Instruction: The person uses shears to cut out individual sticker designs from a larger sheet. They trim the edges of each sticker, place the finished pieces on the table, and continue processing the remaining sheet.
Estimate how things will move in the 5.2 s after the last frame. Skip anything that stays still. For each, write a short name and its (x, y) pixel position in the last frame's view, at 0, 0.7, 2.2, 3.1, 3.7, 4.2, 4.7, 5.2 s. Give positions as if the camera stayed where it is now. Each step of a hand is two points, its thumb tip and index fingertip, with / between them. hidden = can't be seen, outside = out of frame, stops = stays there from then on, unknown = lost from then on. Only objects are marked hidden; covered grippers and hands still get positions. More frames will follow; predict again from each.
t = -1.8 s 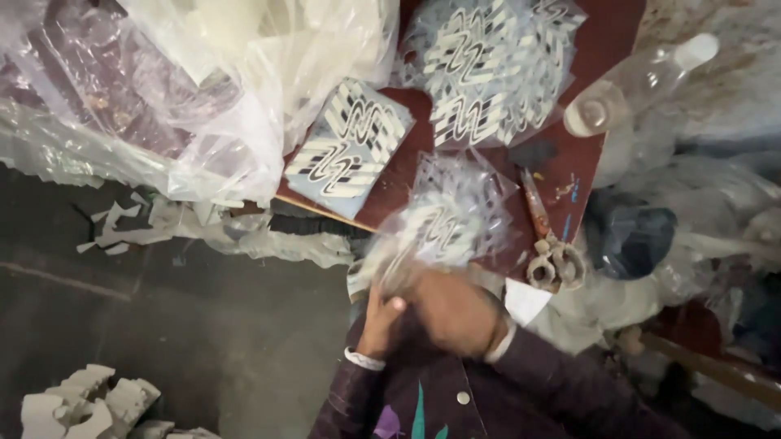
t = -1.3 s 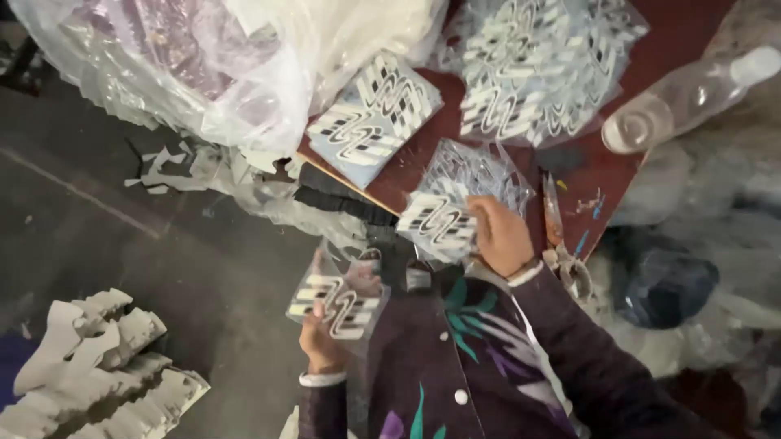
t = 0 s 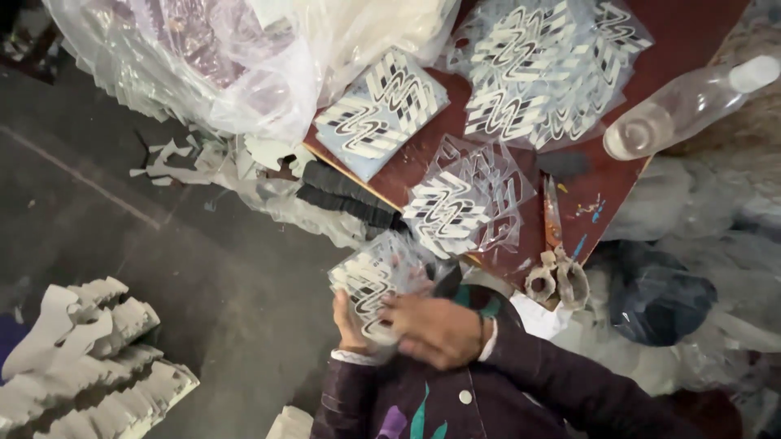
large shears with cloth-wrapped handles: (553, 241) (553, 241) (553, 241) (553, 241) (553, 241) (555, 241) (583, 289) (500, 310)
small stack of striped stickers: (376, 290) (382, 282) (364, 277) (457, 233) (473, 235) (459, 221) (448, 235) (484, 250)
left hand: (328, 290)/(391, 264) (356, 300)/(388, 260) (324, 285)/(349, 258) (437, 260)/(451, 223) (459, 241)/(467, 221) (437, 237)/(441, 223) (440, 231)/(440, 224) (470, 239)/(468, 227)
right hand: (448, 308)/(416, 306) (418, 297)/(406, 271) (423, 281)/(421, 261) (490, 261)/(499, 246) (501, 247)/(503, 231) (550, 266)/(560, 251) (564, 314)/(551, 313) (503, 315)/(478, 300)

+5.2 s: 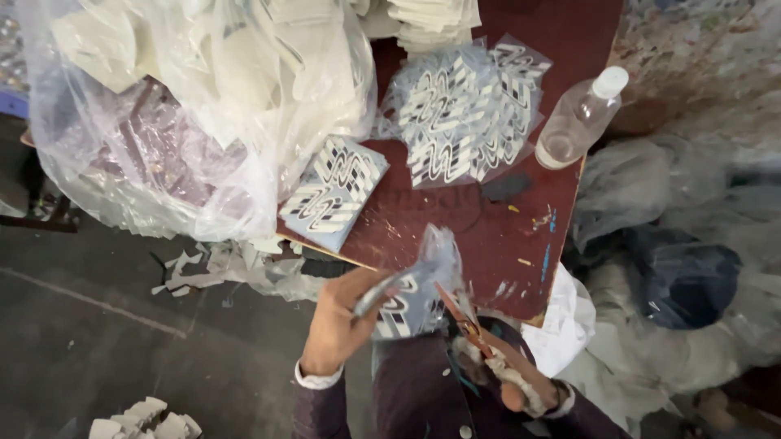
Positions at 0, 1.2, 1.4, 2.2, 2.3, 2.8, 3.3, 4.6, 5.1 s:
large shears with cloth-wrapped handles: (478, 341) (472, 343) (463, 339) (457, 324) (455, 332) (442, 341) (441, 340) (462, 353) (435, 358)
small stack of striped stickers: (406, 293) (394, 290) (386, 295) (401, 328) (399, 328) (391, 333) (394, 328) (356, 260) (358, 262)
left hand: (391, 286)/(388, 276) (366, 296)/(371, 271) (360, 294)/(362, 276) (399, 312)/(401, 300) (393, 310)/(398, 303) (388, 315)/(393, 297) (376, 327)/(395, 290) (334, 253)/(329, 235) (330, 266)/(334, 234)
right hand: (497, 344)/(468, 336) (477, 346)/(466, 351) (486, 342)/(463, 340) (439, 371)/(444, 327) (446, 371)/(450, 331) (433, 385)/(436, 326) (436, 374)/(437, 350) (463, 407)/(461, 386) (433, 417)/(425, 395)

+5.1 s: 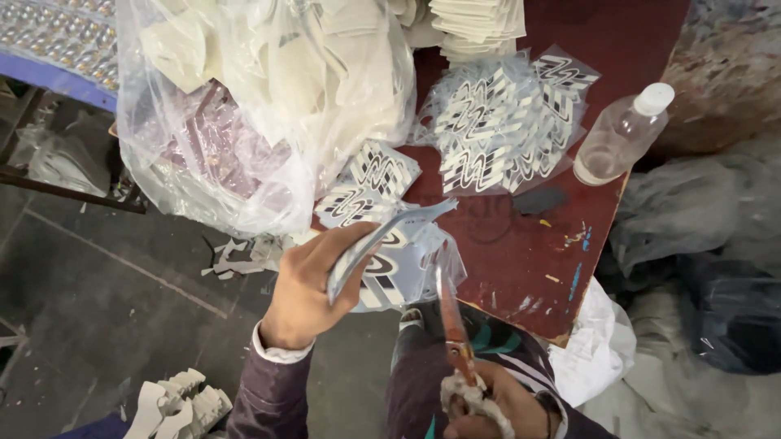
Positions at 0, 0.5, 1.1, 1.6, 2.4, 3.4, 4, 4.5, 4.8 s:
large shears with cloth-wrapped handles: (460, 356) (476, 339) (493, 321) (515, 317) (515, 327) (518, 326) stops
small stack of striped stickers: (393, 254) (412, 260) (460, 261) (473, 272) (465, 266) (466, 260) (469, 259) stops
left hand: (366, 255)/(372, 225) (393, 243)/(392, 229) (450, 243)/(449, 234) (466, 267)/(441, 265) (488, 299)/(491, 271) (484, 293)/(492, 267) stops

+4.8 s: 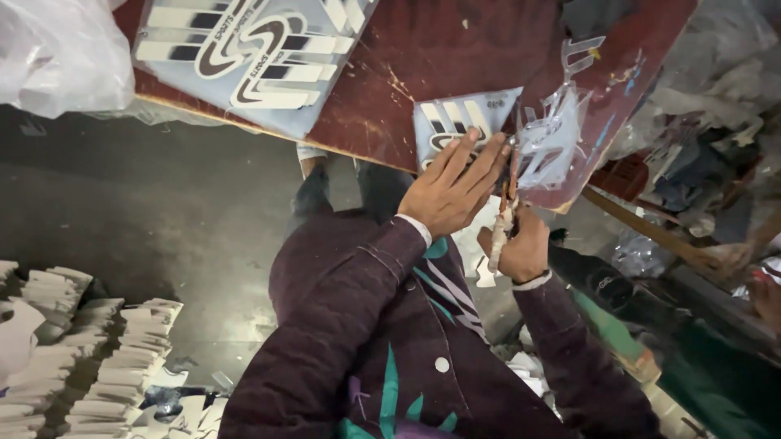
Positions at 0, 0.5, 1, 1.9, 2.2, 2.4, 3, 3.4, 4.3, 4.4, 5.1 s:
large shears with cloth-wrapped handles: (508, 198) (508, 196) (505, 192) (482, 203) (485, 224) (480, 214) (516, 273) (483, 271) (472, 224) (472, 226) (470, 239)
small stack of striped stickers: (464, 129) (463, 131) (463, 128) (480, 129) (480, 129) (480, 129) (448, 163) (457, 170) (561, 165) (561, 165) (503, 132)
left hand: (488, 185)/(504, 146) (487, 186)/(503, 146) (491, 190)/(510, 150) (668, 199)/(765, 167) (698, 161)/(777, 129) outside (448, 203)/(434, 196) (453, 208)/(449, 209) (544, 222)/(530, 153) (637, 292)/(702, 201) (560, 194)/(612, 137)
right hand: (479, 231)/(500, 214) (474, 230)/(497, 213) (489, 219)/(500, 215) (469, 242)/(482, 228) (466, 242)/(478, 233) (464, 243)/(479, 233) (493, 302)/(502, 276) (465, 308)/(471, 294) (447, 256)/(456, 252) (446, 259)/(454, 250) (448, 267)/(464, 270)

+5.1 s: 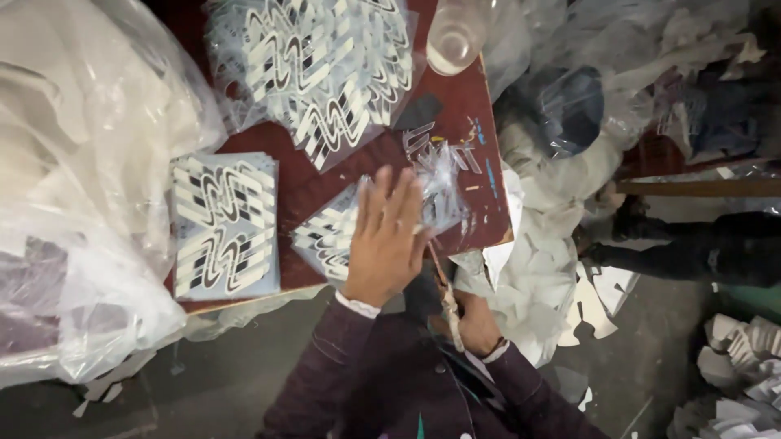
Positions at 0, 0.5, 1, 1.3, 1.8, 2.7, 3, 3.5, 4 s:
large shears with cloth-wrapped handles: (444, 288) (484, 267) (492, 138) (480, 143) (496, 169) stops
bunch of clear plastic offcuts: (439, 185) (439, 185) (439, 185) (439, 185) (449, 250) (495, 270) (511, 238) hidden hidden
left hand: (441, 238)/(436, 192) (381, 290)/(362, 251) (407, 296)/(396, 268) (418, 290)/(404, 267) (427, 355)/(411, 339) (413, 386)/(399, 365) (391, 396)/(376, 378) (414, 363)/(393, 347) (328, 301)/(309, 309)
right hand: (433, 321)/(451, 316) (469, 302)/(483, 291) (488, 179)/(520, 165) (495, 187)/(508, 149) (464, 253)/(438, 230) (493, 281)/(498, 267) (506, 247)/(515, 240) (497, 267)/(494, 257) (452, 230)/(462, 189)

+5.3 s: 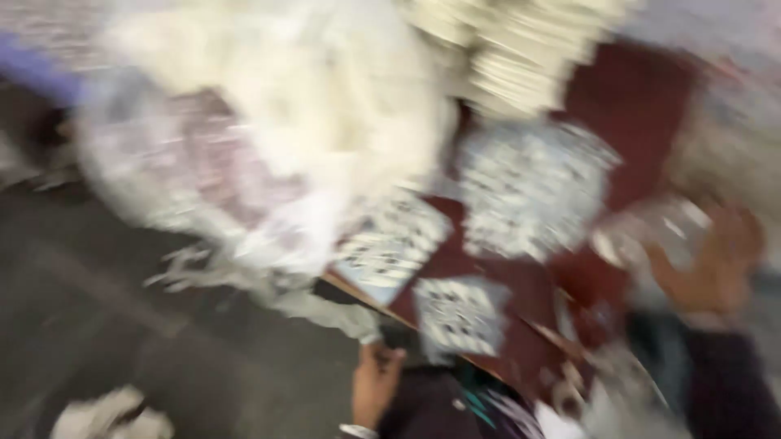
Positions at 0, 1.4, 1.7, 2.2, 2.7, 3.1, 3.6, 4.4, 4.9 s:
clear plastic bottle with white cap: (653, 232) (746, 254) (699, 259) (649, 260) (663, 254) stops
single striped sticker: hidden hidden hidden hidden hidden hidden (457, 306) (377, 238) (377, 238)
left hand: (397, 351)/(379, 340) (423, 377)/(401, 355) (420, 378)/(399, 357) (421, 338)/(409, 331) (421, 326)/(412, 328) (429, 333)/(423, 335) (427, 329)/(422, 334) (380, 294)/(368, 289) (427, 327)/(418, 321)
right hand: (629, 181)/(629, 160) (749, 289)/(740, 254) (769, 277)/outside (675, 261)/(714, 237) (454, 332)/(445, 305) (436, 335)/(438, 289) (467, 365)/(464, 329) (505, 337)/(498, 328) (438, 354)/(451, 297)

